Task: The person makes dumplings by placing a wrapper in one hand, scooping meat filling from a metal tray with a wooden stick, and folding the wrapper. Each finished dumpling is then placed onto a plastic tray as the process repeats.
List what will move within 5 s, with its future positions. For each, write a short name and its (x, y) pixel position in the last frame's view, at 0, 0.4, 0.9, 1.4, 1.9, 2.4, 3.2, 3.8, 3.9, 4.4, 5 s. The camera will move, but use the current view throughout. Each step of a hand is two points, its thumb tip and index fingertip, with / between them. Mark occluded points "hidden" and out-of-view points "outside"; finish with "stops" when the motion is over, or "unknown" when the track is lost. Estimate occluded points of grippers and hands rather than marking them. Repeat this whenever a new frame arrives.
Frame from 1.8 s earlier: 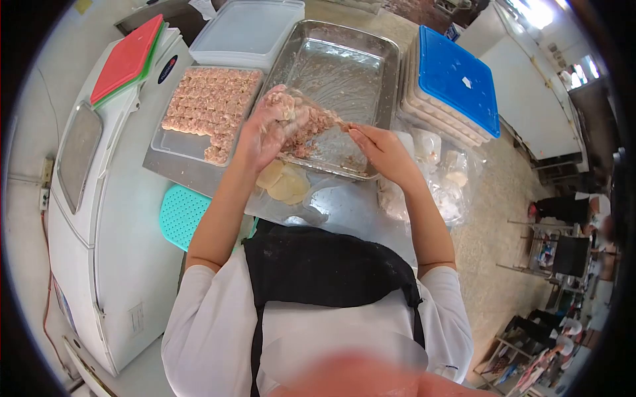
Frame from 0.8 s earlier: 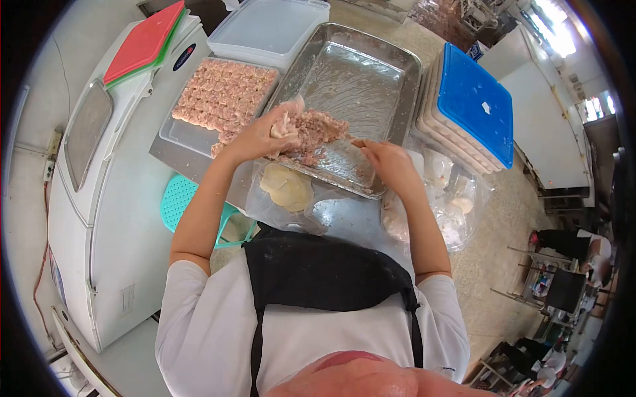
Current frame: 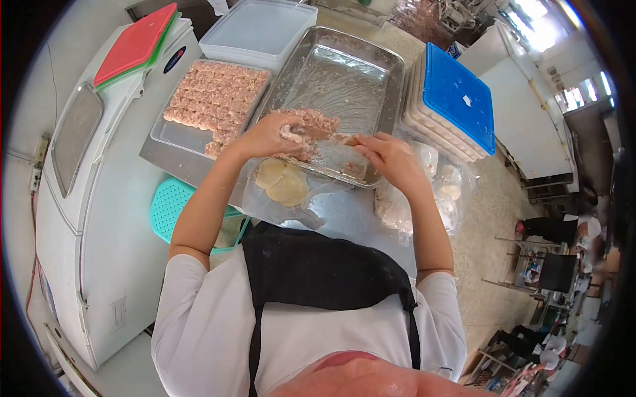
wooden filling stick: (336, 137) (303, 136) (223, 133) (247, 156) (265, 180) (252, 174) (290, 125) (336, 140) (321, 156) (321, 148) (314, 154)
dumpling wrapper with meat filling: (292, 133) (247, 128) (194, 123) (181, 129) (206, 130) (205, 133) hidden hidden hidden hidden hidden
dumpling wrapper with meat filling: hidden hidden hidden hidden hidden hidden hidden (294, 185) (294, 185) (276, 165) (272, 108)
left hand: (300, 150)/(303, 131) (260, 150)/(267, 120) (195, 148)/(204, 120) (182, 141)/(186, 122) (208, 137)/(206, 114) (197, 135)/(201, 114) (249, 134)/(263, 113) (293, 192)/(299, 182) (292, 193)/(296, 184) (270, 153)/(276, 151) (268, 102)/(275, 102)
right hand: (356, 154)/(353, 145) (327, 154)/(328, 144) (234, 156)/(242, 140) (249, 185)/(254, 176) (262, 217)/(266, 207) (250, 209)/(255, 199) (320, 140)/(326, 144) (354, 155)/(356, 156) (345, 158)/(346, 159) (337, 148)/(342, 151) (333, 157)/(342, 163)

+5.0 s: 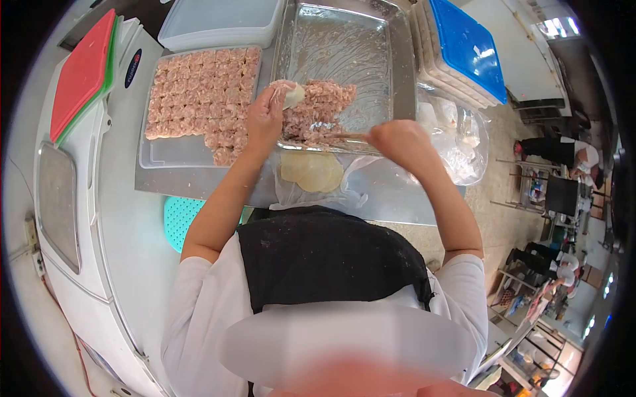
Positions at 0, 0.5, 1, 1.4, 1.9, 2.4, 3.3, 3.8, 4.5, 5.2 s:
wooden filling stick: (350, 137) (333, 134) (357, 126) (362, 140) (340, 108) (339, 104) (392, 108) (376, 102) (382, 122) (316, 150)
dumpling wrapper with meat filling: (290, 95) (273, 97) (272, 93) (257, 107) (304, 90) (312, 99) (342, 95) (319, 105) (339, 114) (256, 122)
left hand: (283, 89)/(289, 87) (262, 83)/(275, 77) (239, 82)/(269, 70) (225, 103)/(250, 86) (264, 73)/(302, 66) (298, 79)/(317, 81) (357, 97)/(341, 70) (346, 120)/(335, 98) (360, 139)/(354, 112) (272, 153)/(268, 115)
right hand: (374, 138)/(382, 141) (347, 138)/(352, 146) (385, 142)/(378, 130) (379, 142)/(386, 142) (357, 127)/(352, 114) (365, 126)/(362, 114) (420, 124)/(407, 120) (398, 112)/(394, 100) (411, 145)/(405, 128) (349, 178)/(350, 154)

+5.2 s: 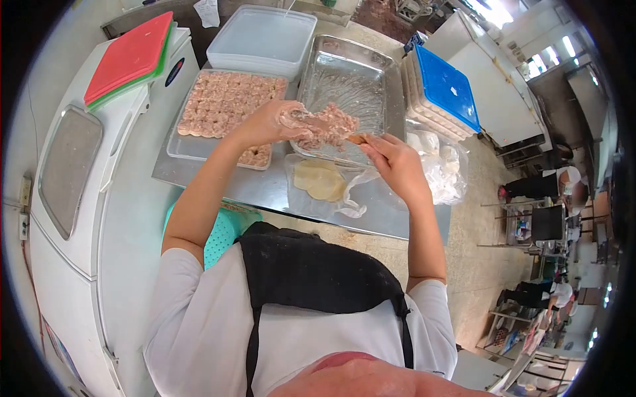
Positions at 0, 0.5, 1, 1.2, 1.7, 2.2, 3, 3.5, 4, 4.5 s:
wooden filling stick: (340, 132) (330, 138) (343, 159) (349, 170) (348, 143) (362, 158) (372, 153) (373, 162) (327, 153) (353, 133)
dumpling wrapper with meat filling: (292, 119) (212, 137) (236, 149) (236, 156) (236, 156) hidden hidden hidden hidden hidden
dumpling wrapper with meat filling: hidden hidden hidden hidden hidden hidden (331, 179) (287, 146) (266, 138) (318, 118)
left hand: (304, 138)/(303, 114) (216, 152)/(216, 128) (231, 158)/(236, 133) (223, 154)/(231, 128) (218, 148)/(225, 124) (281, 151)/(285, 137) (321, 175)/(319, 170) (276, 135)/(280, 128) (251, 128)/(257, 124) (289, 101)/(315, 102)
right hand: (362, 151)/(362, 137) (339, 167)/(342, 159) (347, 190)/(346, 184) (355, 198)/(351, 192) (372, 162)/(369, 162) (383, 163)/(383, 164) (392, 153)/(394, 156) (396, 164)/(399, 169) (340, 155)/(347, 160) (373, 145)/(373, 144)

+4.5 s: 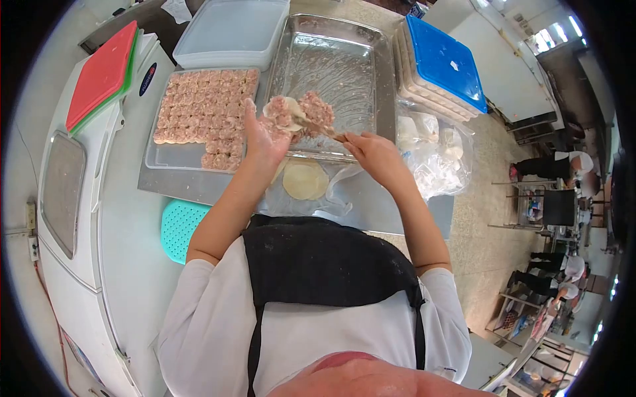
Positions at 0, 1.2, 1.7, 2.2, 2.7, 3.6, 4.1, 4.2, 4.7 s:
wooden filling stick: (322, 129) (346, 116) (339, 134) (267, 140) (283, 148) (311, 144) (313, 148) (313, 142) (327, 147)
dumpling wrapper with meat filling: (284, 114) (292, 121) (297, 134) (220, 140) (178, 151) (197, 145) hidden hidden hidden
dumpling wrapper with meat filling: hidden hidden hidden hidden hidden hidden (308, 179) (308, 177) (293, 163)
left hand: (249, 100)/(281, 95) (303, 132)/(296, 116) (312, 149)/(313, 117) (236, 156)/(231, 126) (181, 160)/(176, 140) (197, 150)/(192, 131) (310, 192)/(314, 176) (308, 190)/(310, 177) (280, 152)/(288, 148)
right hand: (346, 142)/(349, 139) (367, 129)/(362, 118) (371, 152)/(362, 142) (300, 160)/(301, 142) (296, 176)/(300, 165) (333, 149)/(341, 150) (321, 146)/(330, 150) (327, 141)/(333, 147) (339, 144)/(337, 155)

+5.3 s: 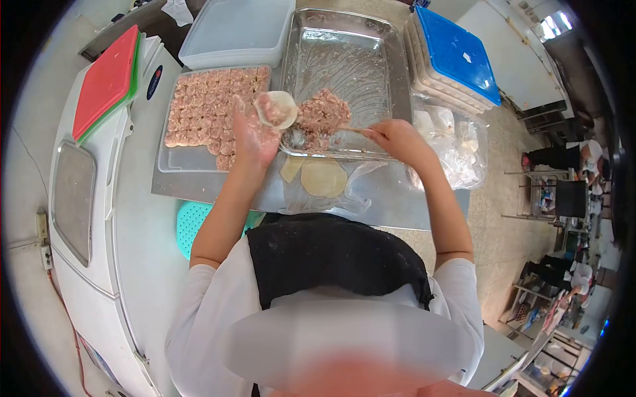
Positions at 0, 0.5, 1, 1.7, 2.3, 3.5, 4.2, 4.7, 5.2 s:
wooden filling stick: (344, 127) (322, 122) (379, 105) (356, 120) (347, 129) (305, 149) (355, 132) (351, 133) (361, 147)
dumpling wrapper with meat filling: (276, 109) (295, 106) (330, 98) (308, 112) (305, 126) (206, 152) hidden hidden hidden
left hand: (233, 99)/(268, 92) (256, 89)/(290, 85) (334, 99)/(324, 80) (325, 127)/(315, 110) (320, 139)/(315, 117) (207, 162)/(207, 130) (232, 168)/(235, 155) (186, 152)/(179, 154) (309, 120)/(311, 113)
right hand: (365, 132)/(369, 131) (349, 137)/(346, 127) (406, 119)/(397, 112) (377, 126)/(373, 116) (380, 142)/(378, 129) (315, 175)/(314, 167) (387, 134)/(393, 139) (372, 143)/(373, 143) (384, 148)/(386, 150)

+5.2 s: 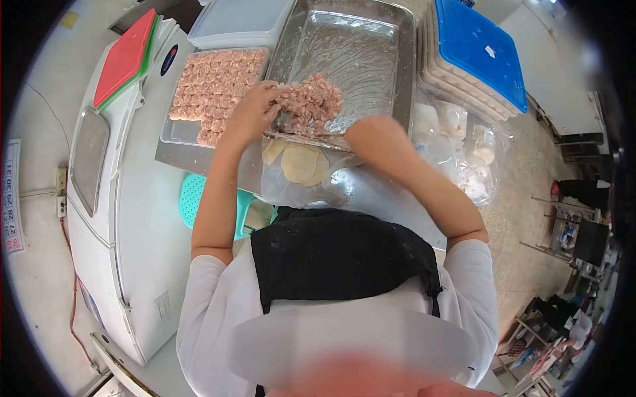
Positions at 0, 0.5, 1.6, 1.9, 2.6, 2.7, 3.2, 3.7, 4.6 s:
wooden filling stick: (333, 136) (351, 135) (316, 106) (313, 109) (318, 106) (318, 108) (351, 96) (242, 119) (279, 135)
dumpling wrapper with meat filling: (303, 164) (307, 163) (284, 79) (280, 94) (280, 98) (282, 103) (273, 99) (230, 108) (198, 127)
left hand: (281, 103)/(283, 96) (302, 170)/(305, 155) (224, 69)/(277, 64) (229, 79)/(276, 72) (297, 118)/(308, 93) (296, 114)/(303, 97) (285, 112)/(281, 79) (227, 134)/(231, 104) (195, 132)/(187, 109)
right hand: (360, 139)/(363, 142) (373, 135)/(376, 137) (325, 123)/(326, 120) (345, 130)/(343, 115) (350, 122)/(344, 113) (348, 122)/(343, 108) (379, 115)/(377, 107) (272, 133)/(276, 115) (282, 164)/(288, 156)

